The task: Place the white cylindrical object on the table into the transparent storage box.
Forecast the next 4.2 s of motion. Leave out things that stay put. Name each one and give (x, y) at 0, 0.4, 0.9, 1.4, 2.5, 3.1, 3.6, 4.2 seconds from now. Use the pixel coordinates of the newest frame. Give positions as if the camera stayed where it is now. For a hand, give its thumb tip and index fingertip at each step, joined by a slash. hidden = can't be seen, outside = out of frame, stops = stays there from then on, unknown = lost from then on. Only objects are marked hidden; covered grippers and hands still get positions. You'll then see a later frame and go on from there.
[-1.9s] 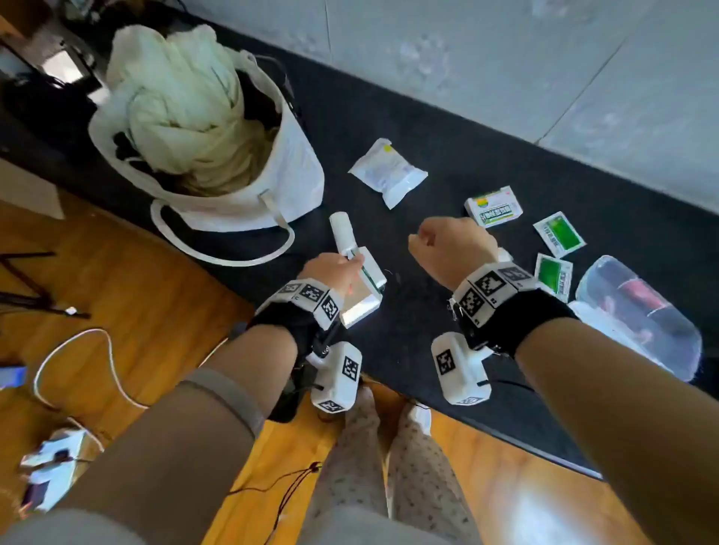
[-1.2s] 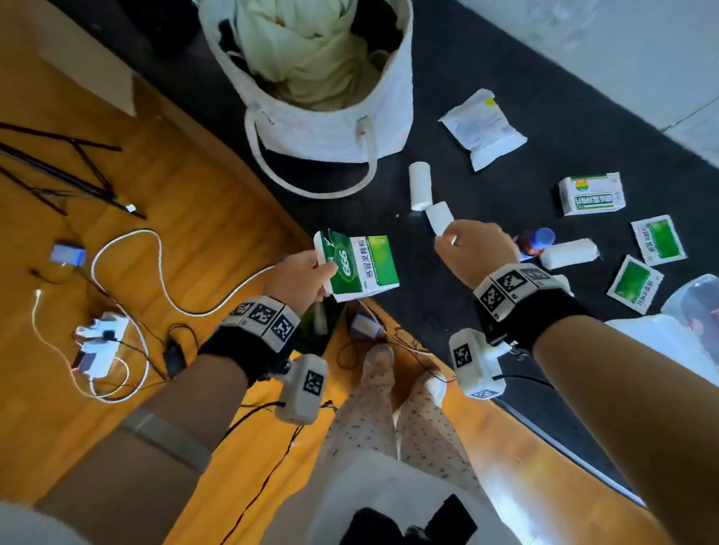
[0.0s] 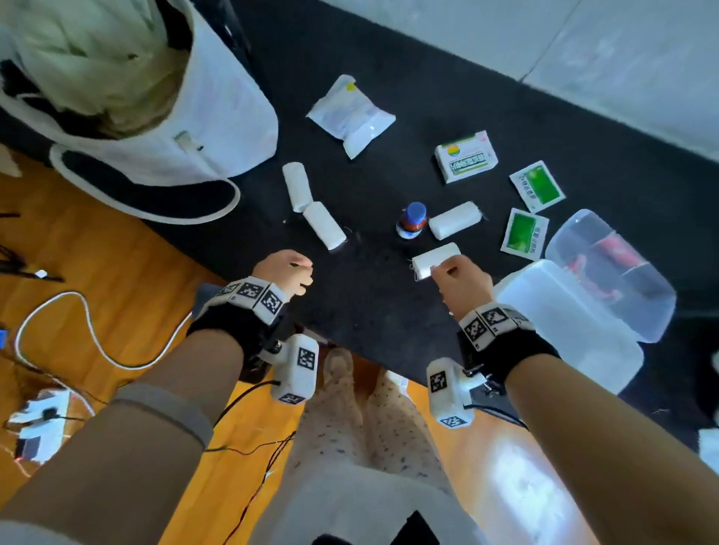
white gauze roll: (297, 185) (297, 185) (297, 185) (300, 156) (307, 212) (400, 244) (493, 275) (505, 289)
white gauze roll: (325, 225) (325, 225) (340, 226) (308, 188) (329, 223) (417, 278) (516, 295) (531, 308)
white gauze roll: (435, 261) (438, 257) (439, 263) (476, 203) (430, 258) (486, 260) (618, 335) (590, 341)
white gauze roll: (455, 220) (455, 220) (455, 220) (455, 220) (456, 263) (469, 288) (648, 350) (621, 346)
left hand: (307, 270)/(313, 270) (345, 224)/(300, 240) (349, 237)/(342, 244) (323, 167)/(302, 181) (342, 241)/(331, 242) (417, 298)/(430, 292) (524, 320)/(507, 304) (540, 325)/(538, 314)
right hand: (431, 267)/(432, 276) (419, 234)/(442, 266) (420, 260)/(444, 274) (457, 200)/(460, 212) (419, 270)/(431, 275) (465, 274)/(480, 271) (594, 344)/(600, 341) (563, 353)/(576, 345)

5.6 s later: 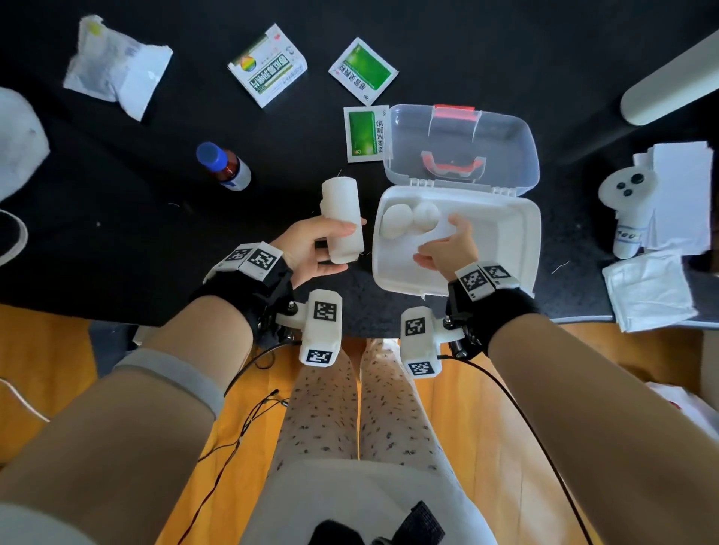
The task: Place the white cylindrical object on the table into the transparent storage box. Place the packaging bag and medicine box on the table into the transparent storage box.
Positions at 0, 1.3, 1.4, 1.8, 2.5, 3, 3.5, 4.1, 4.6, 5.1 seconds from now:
white gauze roll: (326, 210) (392, 217) (401, 222) (402, 226) (394, 259) (391, 241) (390, 238) (399, 240) stops
white gauze roll: (343, 218) (451, 245) (446, 242) (448, 247) (426, 246) (420, 238) (421, 243) (430, 242) stops
left hand: (358, 230)/(369, 223) (407, 248)/(394, 220) (408, 251)/(396, 216) (421, 264)/(397, 229) (392, 259)/(364, 182) (391, 251)/(386, 228) (395, 238)/(383, 228) (406, 248)/(386, 230) (311, 174)/(318, 160) (120, 114)/(125, 98)
right hand: (422, 249)/(443, 222) (429, 251)/(447, 227) (426, 249)/(444, 225) (427, 257)/(447, 233) (411, 264)/(433, 238) (379, 259)/(409, 237) (400, 278)/(432, 247) (390, 273)/(386, 257) (382, 207)/(384, 219) (262, 117)/(276, 109)

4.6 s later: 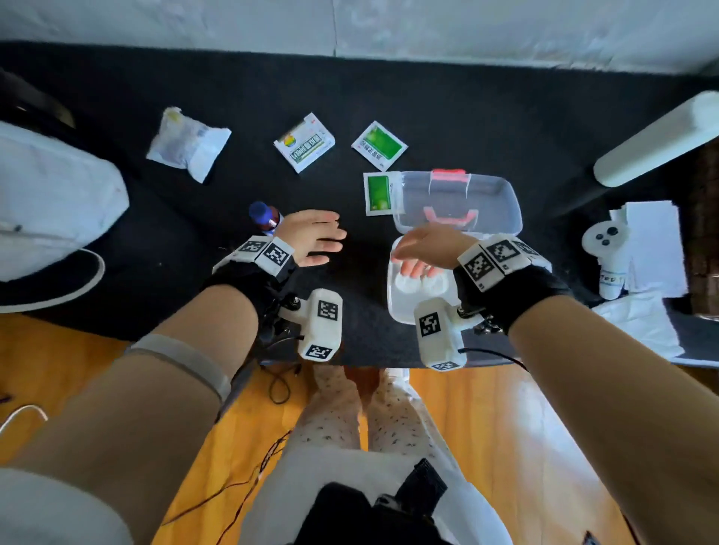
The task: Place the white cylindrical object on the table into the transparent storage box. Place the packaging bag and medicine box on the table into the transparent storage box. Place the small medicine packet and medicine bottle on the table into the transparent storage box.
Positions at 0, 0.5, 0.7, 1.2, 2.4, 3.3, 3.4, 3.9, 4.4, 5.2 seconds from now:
white plastic packaging bag: (188, 144) (188, 144) (185, 142) (224, 173) (440, 252) (440, 307) (439, 306) (431, 299) (440, 312) (440, 312)
small white medicine box with rainbow logo: (304, 143) (304, 143) (302, 140) (319, 175) (524, 251) (477, 260) (468, 254) (455, 252) (460, 255) (469, 260)
green and white medicine sachet: (382, 193) (382, 193) (382, 193) (382, 193) (382, 193) (382, 193) (382, 193) (382, 193) (382, 193) (368, 199)
left hand: (339, 227)/(345, 217) (194, 181)/(197, 169) (178, 153)/(160, 136) (212, 169)/(184, 160) (430, 271)/(439, 237) (422, 300)/(425, 289) (418, 298)/(425, 287) (412, 289)/(418, 280) (363, 199)/(371, 186) (367, 202)/(359, 183)
right hand: (393, 252)/(395, 261) (301, 183)/(310, 176) (298, 148)/(314, 122) (301, 177)/(318, 129) (537, 244)/(539, 248) (496, 270)/(490, 242) (488, 265)/(474, 241) (473, 257)/(453, 233) (450, 168)/(441, 159) (388, 148)/(399, 147)

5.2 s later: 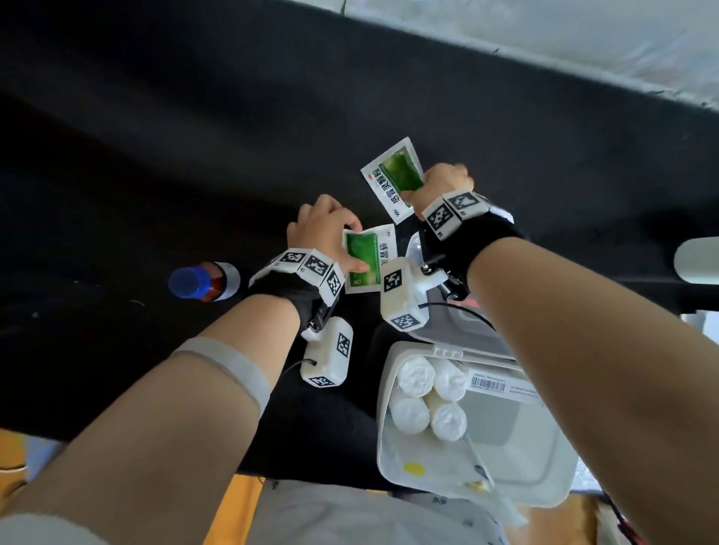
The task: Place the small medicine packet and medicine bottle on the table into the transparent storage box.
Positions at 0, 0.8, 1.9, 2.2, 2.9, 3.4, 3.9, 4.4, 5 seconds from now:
green and white medicine sachet: (395, 179) (352, 283) (323, 360) (341, 360) (535, 414) (609, 472) (585, 458) (542, 463) (510, 448)
green and white medicine sachet: (368, 258) (276, 300) (285, 340) (308, 337) (475, 396) (603, 441) (572, 430) (518, 455) (485, 444)
brown medicine bottle with blue cap: (204, 282) (204, 282) (204, 282) (215, 293) (387, 393) (534, 477) (507, 456) (511, 467) (531, 472)
left hand: (366, 265)/(358, 231) (307, 323)/(316, 289) (170, 298)/(191, 264) (204, 307)/(228, 275) (356, 361)/(378, 308) (502, 443)/(528, 414) (481, 435)/(503, 405) (485, 431)/(503, 401) (412, 434)/(428, 402)
right hand: (406, 188)/(421, 185) (322, 302)/(346, 304) (348, 337)/(350, 333) (372, 335)/(369, 340) (566, 397)/(558, 412) (645, 456)/(632, 464) (614, 443)/(606, 443) (565, 449)/(563, 435) (532, 435)/(531, 421)

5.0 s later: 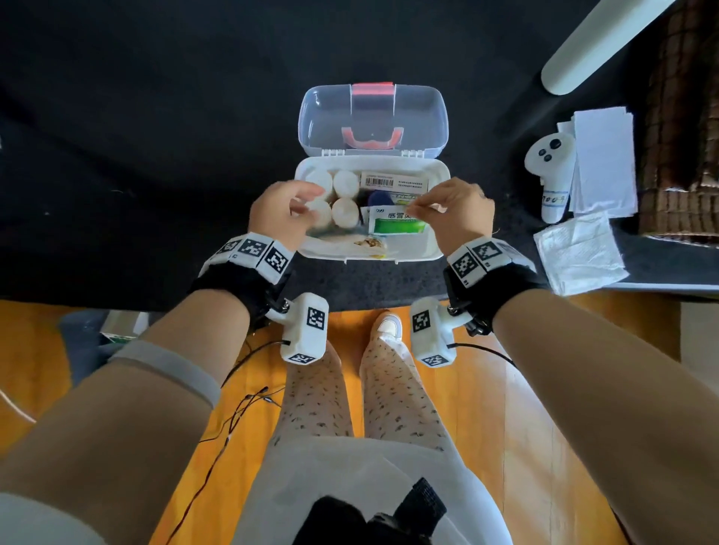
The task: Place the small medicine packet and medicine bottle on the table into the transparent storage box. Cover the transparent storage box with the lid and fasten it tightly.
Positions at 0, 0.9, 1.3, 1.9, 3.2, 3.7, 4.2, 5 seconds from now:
green and white medicine sachet: (397, 221) (381, 230) (381, 230) (381, 230) hidden hidden hidden hidden
green and white medicine sachet: (371, 216) (382, 229) (382, 229) (382, 229) hidden hidden hidden hidden
transparent storage box with hinged lid and red handle: (373, 178) (373, 178) (372, 173) (363, 119) (364, 164) stops
left hand: (311, 214)/(321, 192) (302, 135)/(278, 128) (311, 100)/(314, 117) (230, 11)/(275, 42) (294, 159)/(281, 143) (306, 193)/(280, 152) stops
right hand: (408, 203)/(411, 199) (418, 166)/(426, 149) (417, 119)/(450, 116) (505, 27)/(460, 40) (437, 167)/(445, 156) (396, 191)/(447, 165) (371, 230)/(451, 168) (378, 222)/(447, 169)

